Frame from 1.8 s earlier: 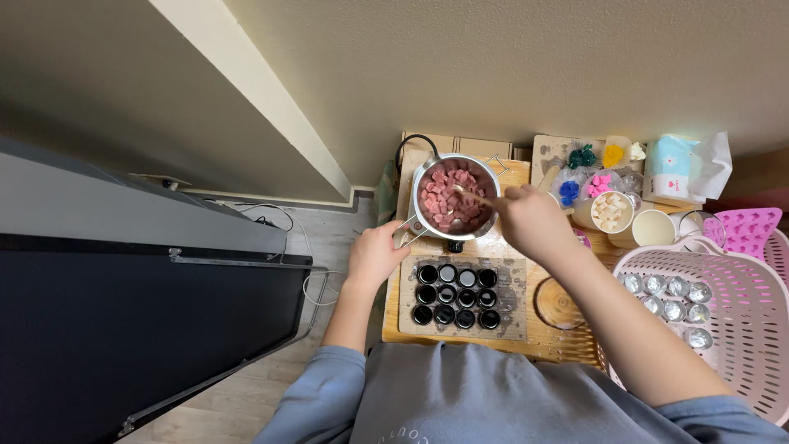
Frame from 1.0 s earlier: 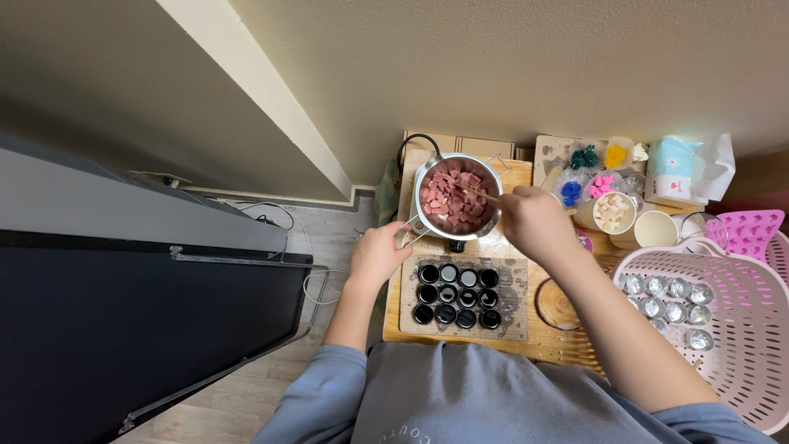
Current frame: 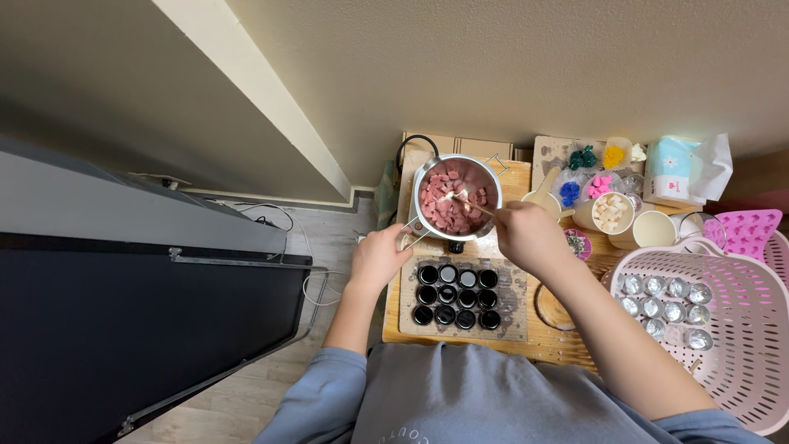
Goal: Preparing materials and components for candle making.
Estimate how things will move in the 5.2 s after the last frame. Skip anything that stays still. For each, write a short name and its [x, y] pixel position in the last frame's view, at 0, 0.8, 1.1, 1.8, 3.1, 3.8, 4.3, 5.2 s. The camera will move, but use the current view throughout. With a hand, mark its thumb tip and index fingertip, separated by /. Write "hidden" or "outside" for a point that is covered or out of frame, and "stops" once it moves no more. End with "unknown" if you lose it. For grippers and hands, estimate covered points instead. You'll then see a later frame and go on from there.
wooden stirring stick: [475, 205] [475, 207] [463, 220] [468, 205] [454, 213] [444, 194] [444, 207] [455, 203]
left hand: [410, 251]/[408, 233] [416, 250]/[408, 235] [420, 253]/[410, 239] [429, 251]/[430, 262] [420, 238]/[432, 261] stops
right hand: [497, 223]/[496, 220] [495, 219]/[494, 216] [489, 227]/[488, 225] [486, 222]/[490, 218] [474, 221]/[481, 220] [465, 204]/[468, 196] [460, 218]/[469, 219] [471, 215]/[478, 215]

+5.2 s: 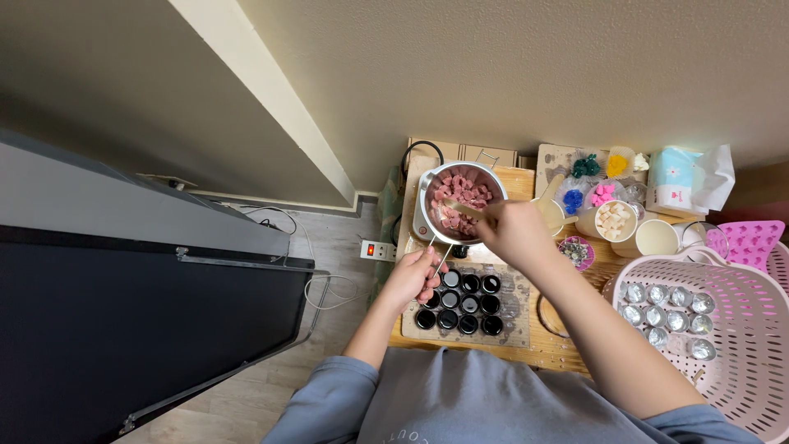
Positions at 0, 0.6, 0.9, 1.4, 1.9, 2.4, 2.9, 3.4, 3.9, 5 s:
wooden stirring stick: [465, 210] [458, 195] [471, 193] [483, 188] [487, 201] [483, 213] [483, 215] [470, 214] [465, 212] [468, 223]
right hand: [480, 222]/[487, 222] [483, 220]/[472, 208] [491, 209]/[487, 198] [502, 204]/[499, 195] [502, 217]/[502, 211] [499, 225]/[502, 225] [504, 220]/[503, 216] [490, 217]/[498, 221] [483, 214]/[489, 217] [482, 226]/[489, 224]

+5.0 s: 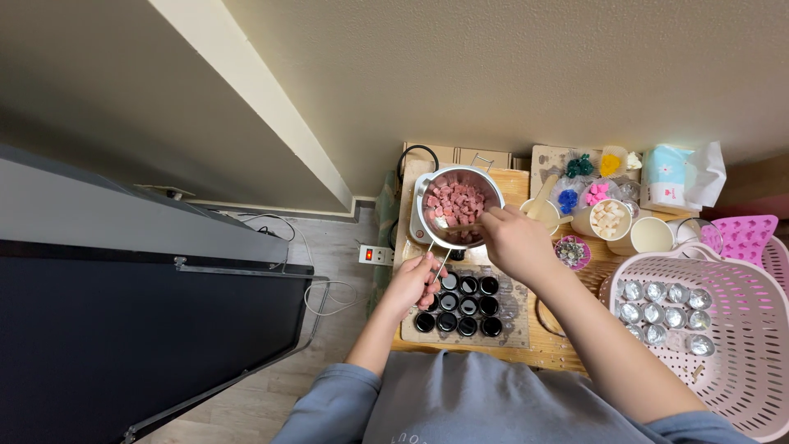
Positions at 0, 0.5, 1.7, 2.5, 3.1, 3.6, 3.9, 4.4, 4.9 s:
wooden stirring stick: [466, 228] [469, 220] [490, 214] [484, 210] [489, 214] [504, 207] [486, 221] stops
right hand: [480, 231]/[487, 229] [490, 227]/[495, 223] [524, 216]/[508, 208] [510, 222]/[501, 213] [523, 215]/[498, 204] [532, 214]/[520, 208] [519, 224]/[504, 216] [512, 225]/[500, 212] [508, 235]/[490, 220]

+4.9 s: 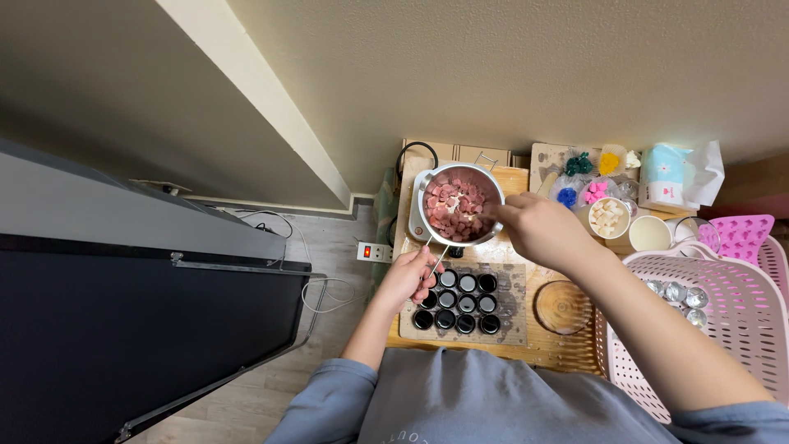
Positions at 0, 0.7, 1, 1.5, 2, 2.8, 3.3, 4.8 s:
wooden stirring stick: [481, 217] [477, 207] [472, 223] [481, 210] [467, 217] [463, 224] [487, 199] [472, 218]
right hand: [507, 228]/[488, 213] [502, 218]/[490, 209] [499, 225]/[490, 215] [505, 214]/[492, 209] [496, 224]/[492, 220] [493, 229]/[488, 225] [501, 216]/[488, 208] [495, 223]/[500, 226]

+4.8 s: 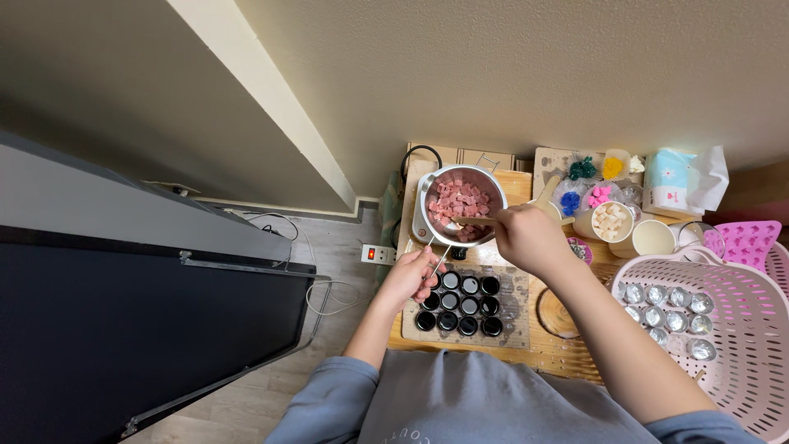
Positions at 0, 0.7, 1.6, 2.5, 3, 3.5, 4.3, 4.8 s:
wooden stirring stick: [475, 221] [461, 220] [456, 218] [459, 196] [467, 190] [476, 203] [487, 201] [497, 218]
right hand: [497, 225]/[503, 229] [481, 225]/[486, 228] [473, 226]/[479, 228] [487, 215]/[477, 202] [495, 212]/[490, 203] [495, 220]/[492, 217] [509, 219]/[512, 221] [521, 225]/[519, 221]

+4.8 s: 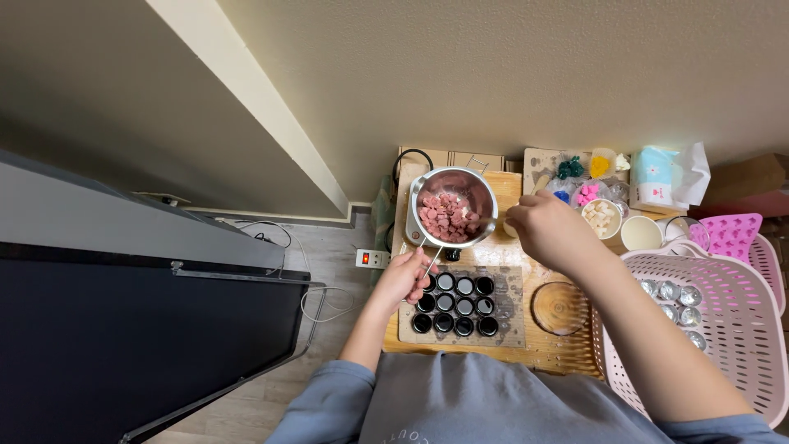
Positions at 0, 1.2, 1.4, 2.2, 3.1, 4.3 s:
right hand: [514, 226]/[512, 222] [508, 224]/[484, 214] [522, 219]/[518, 220] [508, 220]/[509, 219] [504, 221]/[503, 218] [516, 220]/[512, 218]

